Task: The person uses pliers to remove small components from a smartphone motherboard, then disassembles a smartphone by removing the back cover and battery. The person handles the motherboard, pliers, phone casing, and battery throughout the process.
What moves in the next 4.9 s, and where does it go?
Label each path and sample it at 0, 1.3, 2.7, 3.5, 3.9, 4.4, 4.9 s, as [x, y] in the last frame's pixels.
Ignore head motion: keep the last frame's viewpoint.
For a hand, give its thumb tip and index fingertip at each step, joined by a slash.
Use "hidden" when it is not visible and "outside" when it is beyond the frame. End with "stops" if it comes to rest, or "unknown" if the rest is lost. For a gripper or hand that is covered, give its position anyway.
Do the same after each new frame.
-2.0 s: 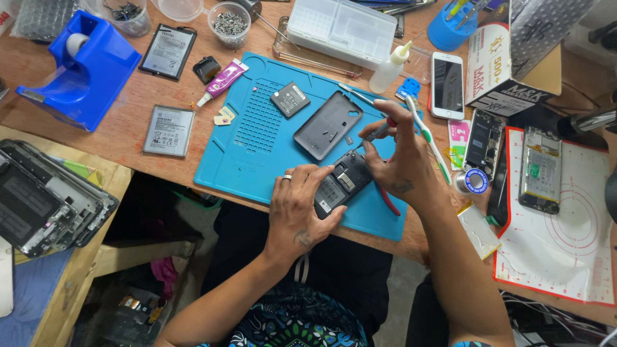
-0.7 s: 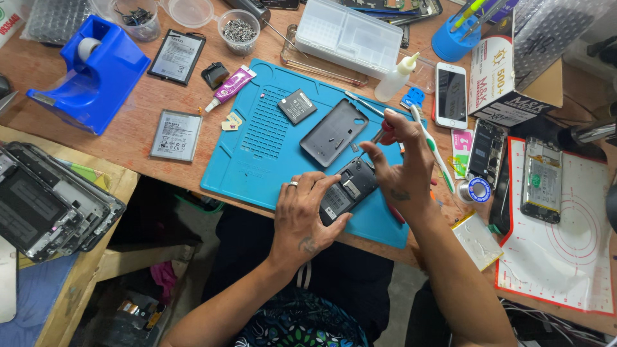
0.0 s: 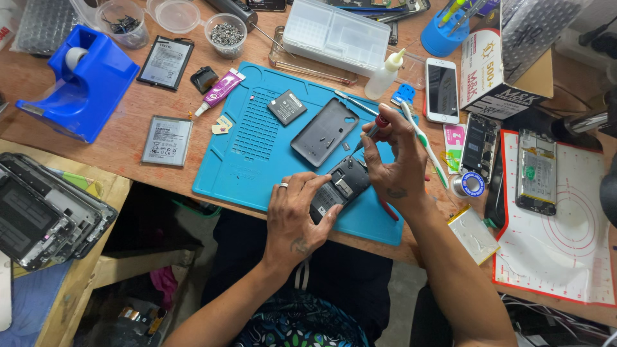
small screwdriver with red cap: [373, 131] [393, 134] [385, 139] [405, 161] [402, 160] [396, 162] [392, 163]
left hand: [339, 210]/[327, 179] [320, 154]/[324, 143] [316, 164]/[317, 152] [352, 220]/[339, 201] stops
right hand: [363, 139]/[383, 109] [380, 142]/[413, 112] [371, 150]/[394, 117] [393, 169]/[414, 142] [389, 167]/[410, 140] [381, 167]/[399, 148] [376, 168]/[397, 145]

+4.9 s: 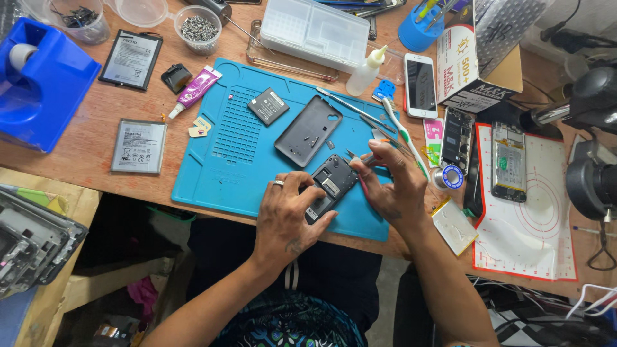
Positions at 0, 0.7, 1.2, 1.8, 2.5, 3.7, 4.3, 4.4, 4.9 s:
small screwdriver with red cap: [371, 160] [368, 159] [374, 155] [377, 153] [376, 153] [399, 154] [387, 157] [388, 156] [388, 163]
left hand: [333, 217]/[320, 197] [333, 217]/[319, 199] [336, 217]/[320, 198] [334, 217]/[320, 197] [329, 208]/[319, 195] [294, 139]/[298, 128] [297, 146]/[299, 139] [300, 149]/[301, 141] [319, 168]/[318, 155]
right hand: [355, 165]/[376, 142] [359, 167]/[376, 141] [361, 162]/[380, 136] [369, 161]/[386, 132] [366, 164]/[388, 130] [389, 156]/[418, 129] [374, 160]/[391, 137] [374, 161]/[391, 139] [369, 163]/[396, 146]

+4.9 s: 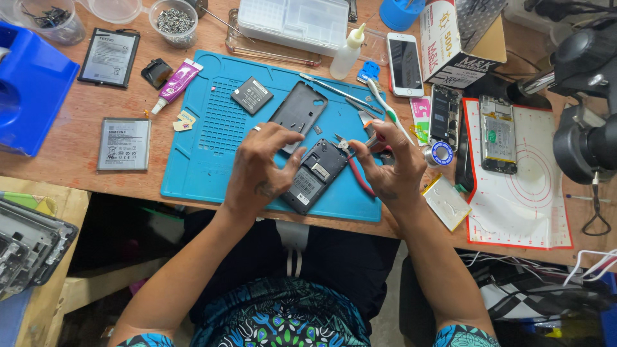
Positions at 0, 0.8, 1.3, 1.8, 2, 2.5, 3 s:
left hand: [302, 152]/[301, 139] [311, 166]/[312, 156] [312, 166]/[311, 156] [312, 163]/[311, 156] [312, 161]/[310, 154] stops
right hand: [352, 143]/[378, 123] [353, 147]/[375, 117] [350, 153]/[368, 127] [356, 153]/[373, 124] [357, 146]/[375, 119] [352, 154]/[367, 128] [365, 148]/[376, 126]

